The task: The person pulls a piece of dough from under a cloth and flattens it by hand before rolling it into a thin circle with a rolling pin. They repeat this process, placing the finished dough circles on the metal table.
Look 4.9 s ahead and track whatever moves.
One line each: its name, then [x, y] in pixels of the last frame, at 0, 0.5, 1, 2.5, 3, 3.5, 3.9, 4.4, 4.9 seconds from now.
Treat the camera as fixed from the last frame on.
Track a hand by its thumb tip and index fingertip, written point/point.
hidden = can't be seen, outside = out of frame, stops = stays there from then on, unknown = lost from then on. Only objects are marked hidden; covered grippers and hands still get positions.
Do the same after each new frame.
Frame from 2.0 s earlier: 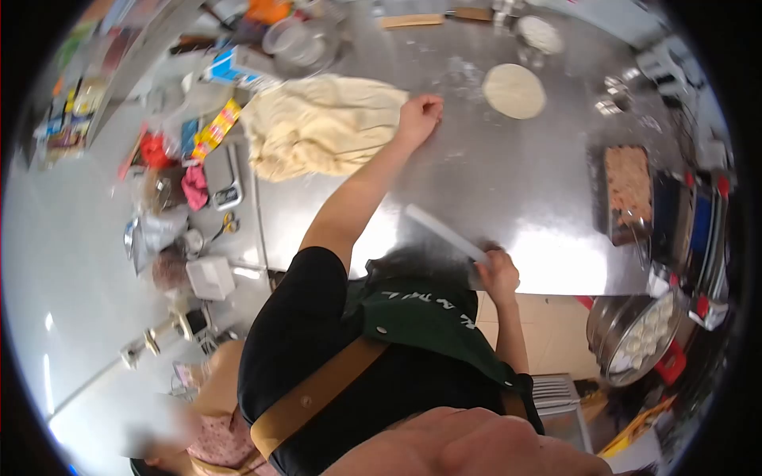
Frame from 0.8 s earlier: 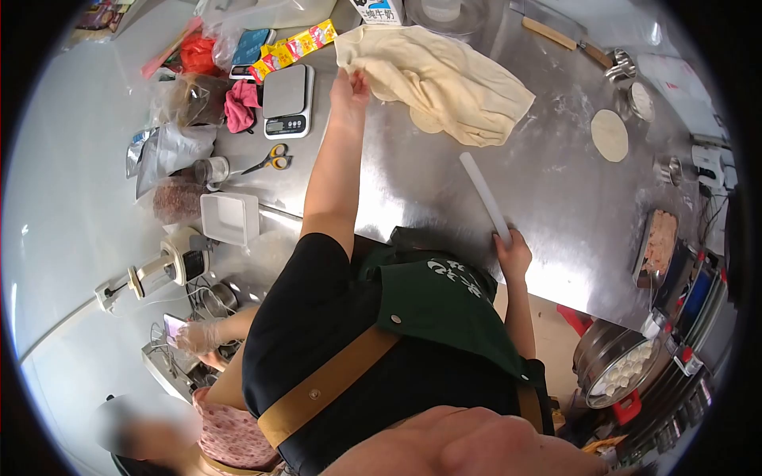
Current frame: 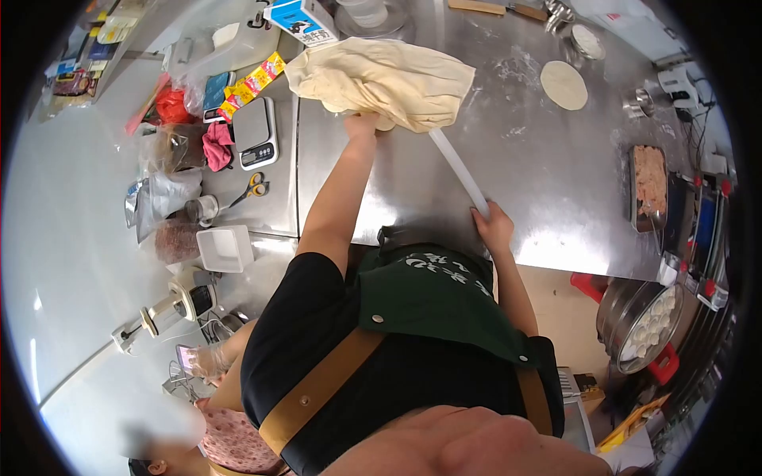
white translucent rolling pin: [463, 176] [511, 181] [558, 213] [543, 179] [508, 224] [490, 182] [485, 185] [485, 200] [483, 178]
round flat piece of dough: [380, 120] [421, 172] [518, 58] [463, 191] [474, 181] [474, 169] [474, 168] [477, 174] [460, 169]
left hand: [377, 110]/[369, 110] [418, 175]/[413, 171] [504, 60]/[499, 53] [444, 189]/[445, 174] [472, 174]/[475, 166] [463, 159]/[466, 148] [466, 159]/[466, 148] [476, 167]/[474, 159] [444, 168]/[444, 160]
right hand: [474, 210]/[486, 204] [505, 219]/[513, 218] [537, 242]/[537, 245] [520, 219]/[528, 212] [533, 232]/[528, 218] [496, 168]/[506, 151] [496, 161]/[510, 144] [493, 205]/[498, 184] [486, 185]/[485, 168]

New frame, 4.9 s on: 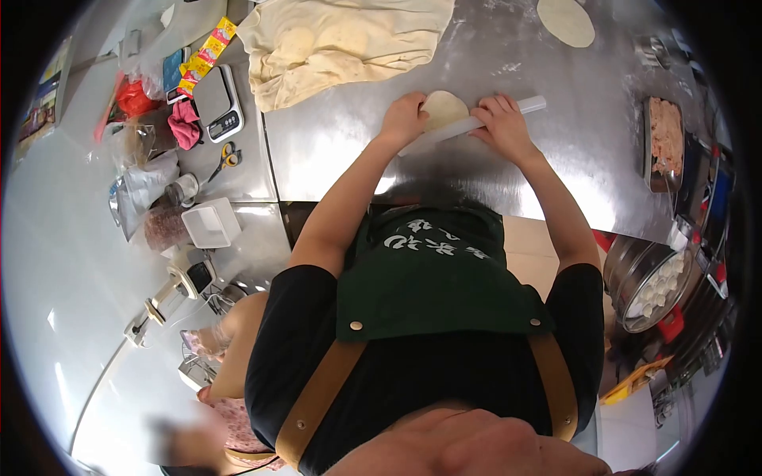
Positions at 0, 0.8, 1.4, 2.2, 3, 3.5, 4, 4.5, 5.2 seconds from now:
white translucent rolling pin: [473, 123] [465, 118] [473, 134] [462, 124] [469, 129] [464, 130] [456, 113] [477, 153] [459, 127]
left hand: [425, 113]/[425, 103] [440, 102]/[439, 95] [419, 115]/[417, 106] [425, 104]/[425, 94] [416, 115]/[411, 107] [420, 110]/[419, 101] [427, 101]/[427, 94] [418, 117]/[415, 105] [417, 109]/[417, 100]
right hand: [477, 130]/[474, 110] [458, 86]/[467, 62] [483, 141]/[479, 124] [457, 100]/[463, 71] [477, 137]/[472, 120] [465, 107]/[467, 82] [445, 84]/[455, 54] [492, 158]/[486, 142] [459, 100]/[462, 77]

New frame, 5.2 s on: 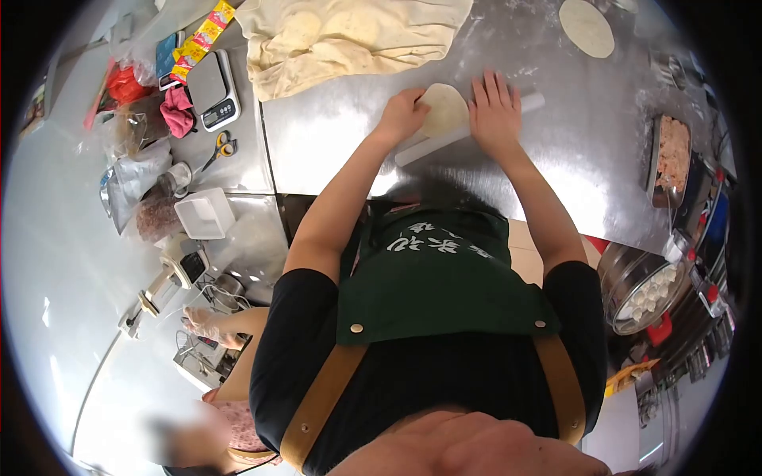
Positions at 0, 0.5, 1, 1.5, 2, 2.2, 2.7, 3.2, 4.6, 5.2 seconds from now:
white translucent rolling pin: [469, 129] [468, 117] [480, 155] [461, 121] [459, 122] [457, 108] [480, 146] [465, 130] [456, 121] [460, 136]
left hand: [427, 108]/[428, 97] [439, 102]/[438, 95] [421, 116]/[415, 109] [420, 107]/[422, 99] [433, 100]/[431, 91] [433, 102]/[431, 93] [423, 110]/[421, 103] [422, 99]/[428, 92] [414, 104]/[422, 92] [429, 104]/[429, 93]
right hand: [472, 100]/[476, 77] [458, 84]/[469, 58] [497, 160]/[496, 145] [463, 97]/[466, 75] [460, 88]/[463, 59] [446, 72]/[451, 42] [498, 151]/[495, 135] [472, 102]/[476, 77] [460, 103]/[465, 79] [471, 130]/[476, 100]

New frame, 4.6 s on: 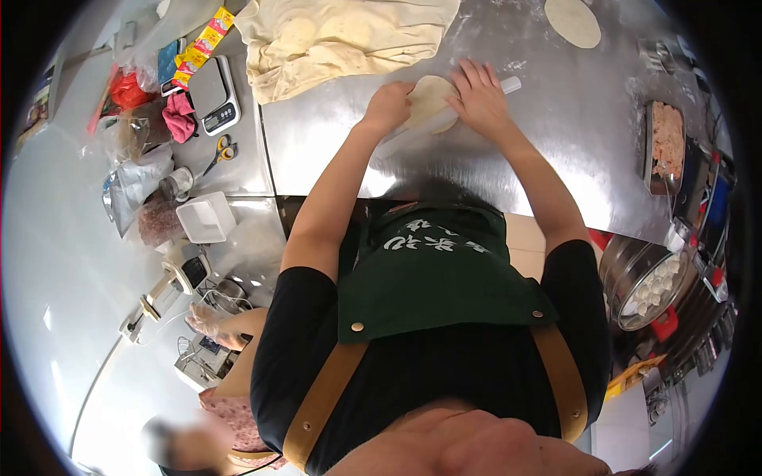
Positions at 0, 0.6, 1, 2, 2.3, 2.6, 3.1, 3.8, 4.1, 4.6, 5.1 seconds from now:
white translucent rolling pin: [449, 115] [454, 130] [462, 138] [458, 157] [463, 139] [452, 129] [449, 120] [466, 148] [449, 121] [446, 127] [455, 142]
round flat piece of dough: [430, 105] [433, 107] [426, 113] [434, 124] [435, 110] [431, 109] [429, 110] [431, 113] [428, 109] [423, 110] [433, 117]
left hand: [408, 102]/[415, 89] [422, 100]/[422, 90] [404, 118]/[402, 107] [430, 121]/[429, 110] [411, 111]/[413, 100] [413, 104]/[416, 93] [429, 103]/[427, 90] [412, 116]/[408, 104] [413, 112]/[413, 97] [419, 101]/[415, 91] [426, 113]/[422, 101]
right hand: [452, 98]/[455, 74] [464, 124]/[467, 95] [481, 141]/[479, 124] [482, 162]/[482, 143] [485, 142]/[482, 126] [460, 104]/[467, 83] [455, 91]/[465, 63] [486, 153]/[483, 138] [456, 114]/[453, 92] [450, 98]/[454, 71] [467, 141]/[467, 114]

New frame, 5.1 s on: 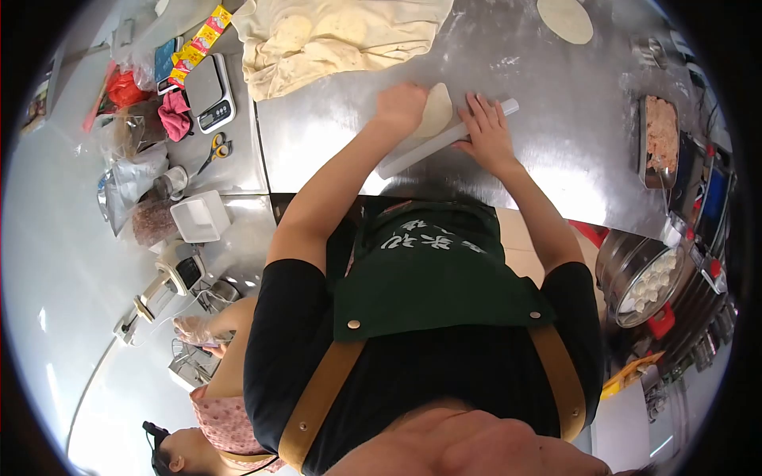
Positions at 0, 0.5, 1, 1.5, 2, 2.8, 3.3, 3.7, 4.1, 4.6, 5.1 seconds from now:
white translucent rolling pin: [449, 137] [452, 125] [444, 118] [449, 132] [458, 135] [442, 130] [454, 157] [455, 125] [453, 121] [453, 112] [469, 146]
left hand: [420, 109]/[416, 96] [403, 110]/[406, 95] [421, 91]/[420, 83] [418, 101]/[419, 93] [403, 114]/[403, 99] [416, 100]/[413, 93] [435, 120]/[432, 106] [413, 101]/[417, 91] [422, 93]/[424, 89] [428, 101]/[427, 91] [415, 108]/[414, 98]
right hand: [461, 136]/[461, 109] [468, 129]/[464, 111] [448, 85]/[456, 58] [459, 125]/[463, 96] [478, 139]/[474, 123] [453, 107]/[457, 81] [482, 158]/[477, 139] [469, 112]/[469, 93] [463, 86]/[468, 61] [452, 84]/[457, 53] [501, 145]/[499, 130]

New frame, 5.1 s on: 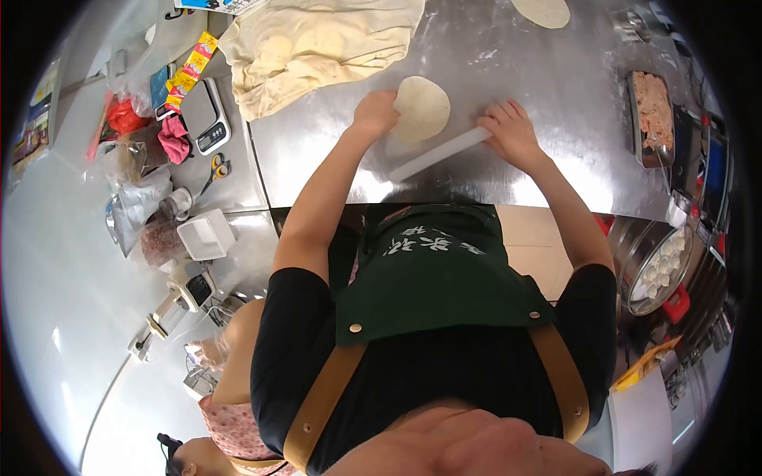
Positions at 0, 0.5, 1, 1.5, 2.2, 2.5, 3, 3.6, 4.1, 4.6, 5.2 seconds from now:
white translucent rolling pin: [455, 145] [439, 133] [446, 149] [446, 125] [438, 126] [435, 119] [453, 152] [444, 129] [432, 116] [463, 157] [446, 136]
left hand: [398, 113]/[397, 104] [401, 101]/[401, 89] [417, 115]/[418, 102] [402, 114]/[394, 104] [414, 95]/[409, 90] [412, 105]/[410, 95] [404, 116]/[401, 110] [403, 105]/[404, 101] [412, 107]/[410, 96] [409, 110]/[405, 104] [404, 102]/[404, 96]
right hand: [488, 141]/[483, 126] [449, 105]/[452, 81] [471, 147]/[466, 125] [466, 125]/[461, 109] [444, 92]/[449, 62] [433, 86]/[437, 56] [486, 153]/[481, 138] [451, 104]/[452, 78] [424, 76]/[425, 46] [493, 154]/[489, 138] [455, 112]/[455, 86]

